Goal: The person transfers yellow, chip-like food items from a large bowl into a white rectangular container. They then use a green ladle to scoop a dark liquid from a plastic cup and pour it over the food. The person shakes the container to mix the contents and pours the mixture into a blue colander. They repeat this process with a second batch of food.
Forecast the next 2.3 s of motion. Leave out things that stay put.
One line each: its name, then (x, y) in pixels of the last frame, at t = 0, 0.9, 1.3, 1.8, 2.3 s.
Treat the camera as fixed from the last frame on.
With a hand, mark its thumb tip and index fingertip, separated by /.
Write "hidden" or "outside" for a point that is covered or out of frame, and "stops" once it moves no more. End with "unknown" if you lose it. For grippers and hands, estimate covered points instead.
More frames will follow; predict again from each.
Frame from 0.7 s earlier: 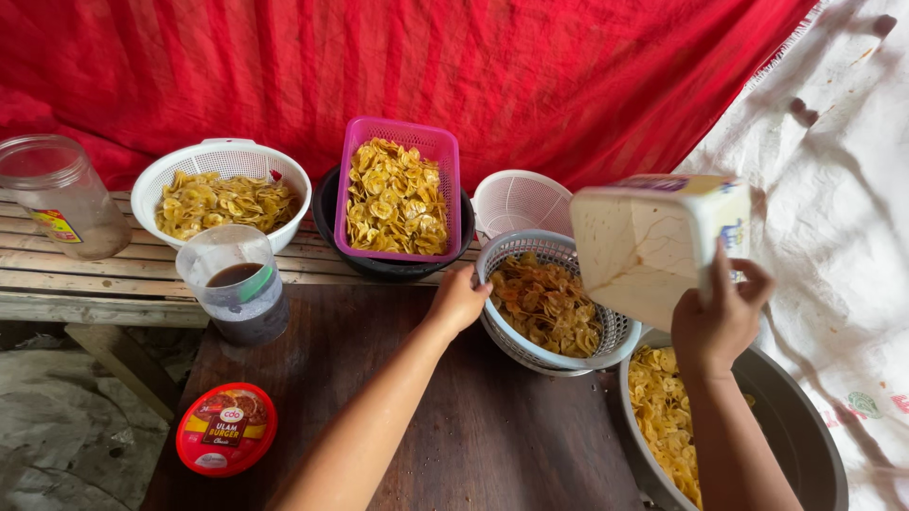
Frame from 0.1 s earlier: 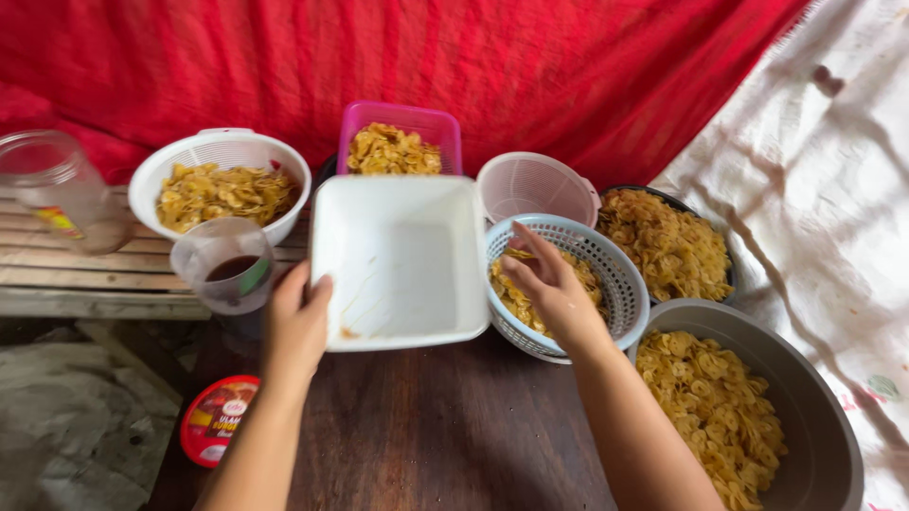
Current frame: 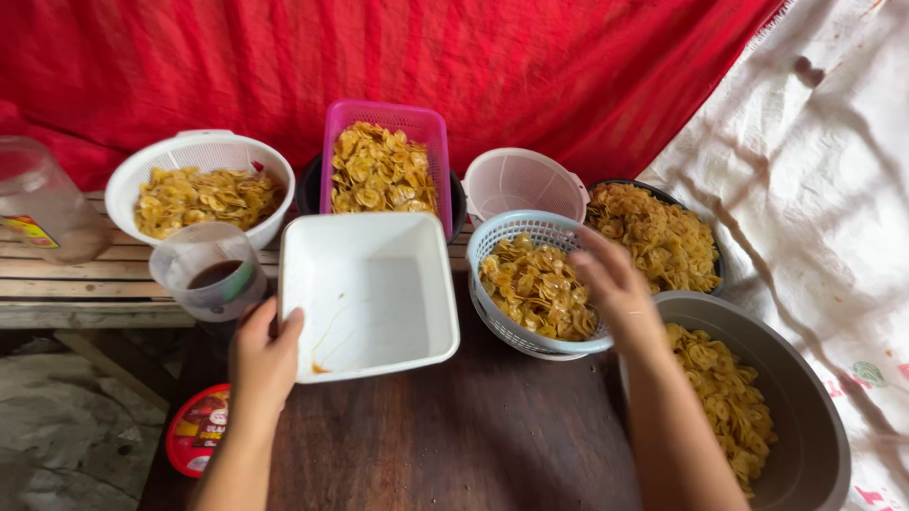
white rectangular plastic container: (369, 295) (383, 301) (392, 306) stops
left hand: (312, 302)/(303, 289) (332, 304)/(323, 300) (342, 305)/(334, 297) (343, 304)/(335, 293) (334, 309)/(320, 293)
right hand: (584, 266)/(588, 241) (693, 332)/(738, 341) (643, 357)/(677, 345) (635, 366)/(673, 341) (667, 357)/(671, 352)

